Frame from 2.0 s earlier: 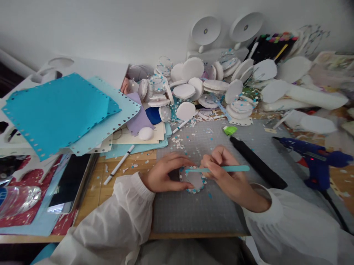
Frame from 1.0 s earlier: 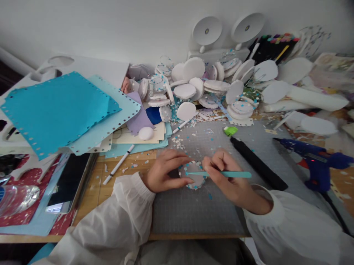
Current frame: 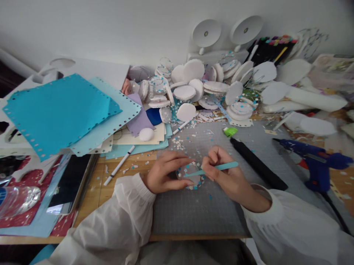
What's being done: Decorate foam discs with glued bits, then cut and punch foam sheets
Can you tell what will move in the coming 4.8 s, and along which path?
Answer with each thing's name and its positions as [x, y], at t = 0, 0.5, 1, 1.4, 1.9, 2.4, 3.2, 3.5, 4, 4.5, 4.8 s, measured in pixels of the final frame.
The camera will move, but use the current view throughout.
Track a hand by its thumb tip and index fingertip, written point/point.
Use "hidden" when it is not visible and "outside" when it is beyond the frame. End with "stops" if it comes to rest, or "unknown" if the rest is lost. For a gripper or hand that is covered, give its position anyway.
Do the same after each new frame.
teal tweezers: [212, 170] [213, 165] [213, 167] [213, 167] [218, 165] [215, 170] [240, 151] [228, 166] [208, 177] [217, 172] [210, 173]
left hand: [194, 187]/[197, 163] [194, 188]/[196, 164] [194, 186]/[196, 163] [194, 186]/[196, 163] [193, 185]/[197, 163] [194, 187]/[197, 163] [194, 201]/[197, 156] [196, 194]/[195, 160] [201, 199]/[198, 165] [200, 200]/[198, 163] [200, 199]/[198, 158]
right hand: [204, 163]/[215, 165] [207, 158]/[217, 163] [205, 161]/[216, 164] [206, 161]/[217, 164] [209, 157]/[221, 162] [207, 164]/[219, 168] [231, 143]/[241, 150] [219, 160]/[229, 162] [201, 174]/[208, 171] [208, 167]/[218, 168] [202, 168]/[212, 169]

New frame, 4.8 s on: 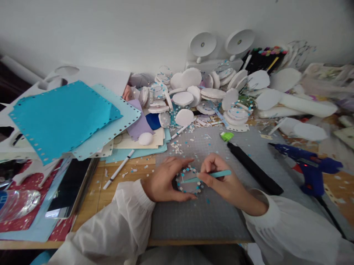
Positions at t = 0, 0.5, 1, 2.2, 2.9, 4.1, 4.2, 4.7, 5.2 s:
teal tweezers: [207, 177] [206, 178] [210, 177] [240, 150] [234, 151] [214, 161] [214, 160] [225, 160] [217, 169]
white foam disc with blue and white bits: [189, 182] [188, 182] [189, 182] [187, 182] [188, 182] [192, 190] stops
left hand: [197, 202]/[196, 162] [197, 204]/[200, 166] [197, 205]/[198, 164] [198, 201]/[196, 172] [195, 204]/[192, 157] [158, 146]/[150, 165] [160, 147]/[152, 166] [187, 174]/[186, 180] [188, 173]/[190, 173]
right hand: [199, 172]/[209, 173] [199, 173]/[208, 174] [202, 171]/[212, 173] [235, 142]/[243, 151] [230, 142]/[232, 147] [206, 159]/[206, 161] [205, 160]/[205, 161] [214, 160]/[218, 161] [207, 170]/[207, 172]

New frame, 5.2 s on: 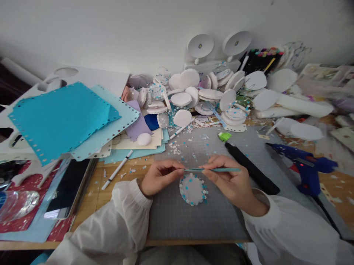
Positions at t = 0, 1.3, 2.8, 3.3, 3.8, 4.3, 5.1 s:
teal tweezers: [213, 169] [211, 165] [245, 213] [175, 196] [164, 185] stops
blue hot glue gun: [306, 163] [306, 163] [306, 163] [306, 163] [306, 163] [335, 152] [229, 159]
left hand: [185, 173]/[187, 173] [187, 171]/[188, 179] [174, 172]/[182, 176] [172, 169]/[178, 184] [173, 162]/[170, 178] [175, 165]/[172, 181] [179, 170]/[168, 190]
right hand: [204, 170]/[204, 172] [203, 165]/[205, 166] [225, 192]/[221, 195] [198, 200]/[185, 196] unknown

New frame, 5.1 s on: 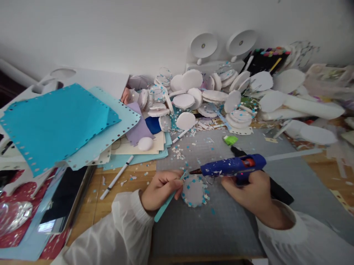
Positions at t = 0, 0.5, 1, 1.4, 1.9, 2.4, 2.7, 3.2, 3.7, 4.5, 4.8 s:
teal tweezers: [169, 198] [169, 198] [169, 198] [169, 199] [171, 202] [172, 202] [175, 198] [201, 198] [239, 192] [227, 199] [227, 204]
blue hot glue gun: [239, 166] [237, 166] [237, 167] [241, 168] [330, 173] [325, 174] stops
left hand: [186, 180]/[173, 201] [187, 180]/[174, 202] [187, 180]/[174, 203] [188, 181]/[174, 202] [184, 181]/[185, 201] [181, 177]/[185, 195] [179, 172]/[183, 188] [177, 170]/[179, 186] [193, 202]/[201, 180] [196, 200]/[203, 178] [201, 216]/[205, 177]
right hand: [227, 173]/[242, 190] [227, 172]/[240, 188] [227, 172]/[241, 189] [225, 169]/[232, 169] [306, 179]/[321, 185] [311, 224]/[324, 214] [189, 208]/[189, 204] [189, 180]/[190, 193] [226, 182]/[236, 187] [215, 190]/[224, 196] [214, 194]/[222, 200]

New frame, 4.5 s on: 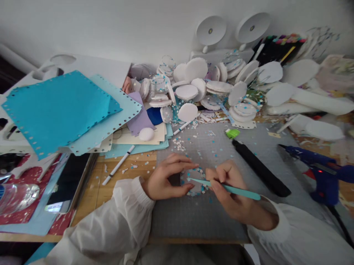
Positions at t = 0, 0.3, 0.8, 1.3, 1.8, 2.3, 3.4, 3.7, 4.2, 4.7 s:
teal tweezers: [225, 188] [224, 191] [217, 199] [220, 198] [221, 179] [219, 177] [229, 170] [239, 160] [235, 165] [222, 178]
left hand: [194, 188]/[202, 168] [198, 203]/[204, 167] [197, 198]/[203, 165] [197, 199]/[203, 166] stops
right hand: [213, 179]/[221, 185] [212, 183]/[220, 189] [206, 191]/[215, 201] [207, 190]/[217, 197] [210, 174]/[219, 175] [209, 174]/[217, 175] [220, 165]/[229, 169] [233, 153]/[242, 160] [230, 159]/[238, 163] [214, 172]/[222, 173]

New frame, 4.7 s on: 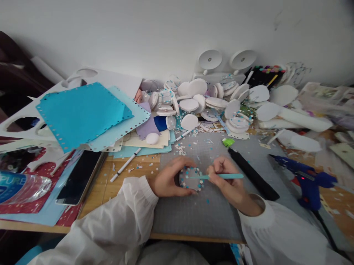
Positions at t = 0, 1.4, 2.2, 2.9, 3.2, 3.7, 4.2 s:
teal tweezers: [218, 177] [222, 157] [225, 164] [225, 177] [228, 174] stops
left hand: [197, 198]/[197, 169] [195, 198]/[196, 169] [193, 174]/[194, 176] [192, 173]/[191, 178] [192, 170]/[192, 178] [193, 172]/[189, 179] [191, 173]/[190, 178]
right hand: [212, 172]/[219, 173] [227, 149]/[226, 155] [220, 161]/[221, 165] [212, 175]/[217, 175] [214, 171]/[218, 172] [219, 165]/[222, 170] [214, 161]/[212, 172]

